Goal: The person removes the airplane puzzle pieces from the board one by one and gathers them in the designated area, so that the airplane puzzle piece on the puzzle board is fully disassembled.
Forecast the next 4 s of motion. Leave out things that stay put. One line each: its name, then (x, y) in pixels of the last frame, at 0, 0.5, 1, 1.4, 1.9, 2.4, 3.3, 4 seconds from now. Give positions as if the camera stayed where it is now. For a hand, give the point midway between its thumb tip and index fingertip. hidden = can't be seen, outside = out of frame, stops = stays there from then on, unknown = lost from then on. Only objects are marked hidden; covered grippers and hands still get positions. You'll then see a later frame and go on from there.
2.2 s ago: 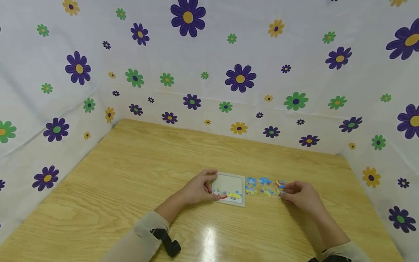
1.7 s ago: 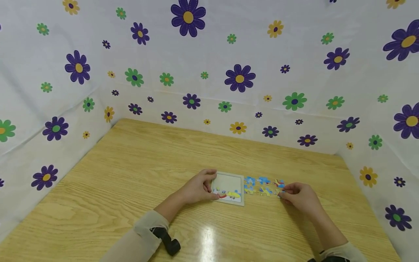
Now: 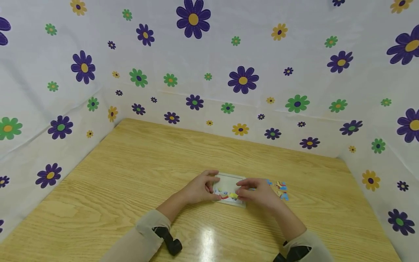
white puzzle piece with red patch: (219, 194) (219, 194) (217, 191) (218, 192) (226, 195) (232, 197) (252, 202) (252, 204)
right hand: (237, 186) (222, 187) (220, 189) (222, 188) (229, 187) (236, 192) (254, 197) (253, 198)

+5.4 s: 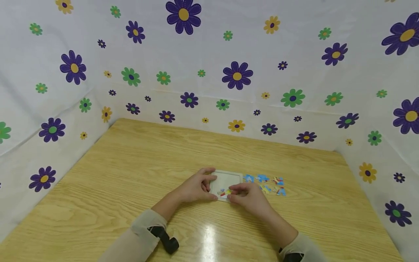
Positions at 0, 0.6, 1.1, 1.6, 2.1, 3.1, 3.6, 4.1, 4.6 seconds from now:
puzzle piece with yellow body and red wing: (225, 193) (224, 193) (227, 193) (239, 196) (254, 197) (266, 201) (265, 201) stops
right hand: (229, 191) (229, 191) (232, 190) (242, 191) (258, 192) (268, 196) (268, 196) (261, 191) (243, 188)

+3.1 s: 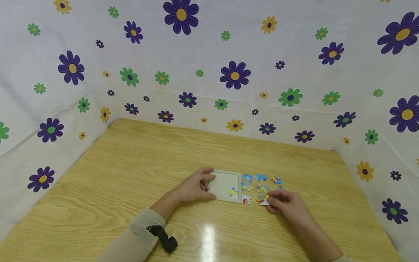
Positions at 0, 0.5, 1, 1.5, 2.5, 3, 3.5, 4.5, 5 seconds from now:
white puzzle piece with yellow patch: (233, 193) (233, 193) (233, 193) (233, 193) (233, 193) (229, 193) (234, 191) (259, 197) (272, 200)
right hand: (266, 195) (266, 195) (259, 190) (242, 187) (231, 189) (232, 193) (235, 186) (259, 194) (272, 196)

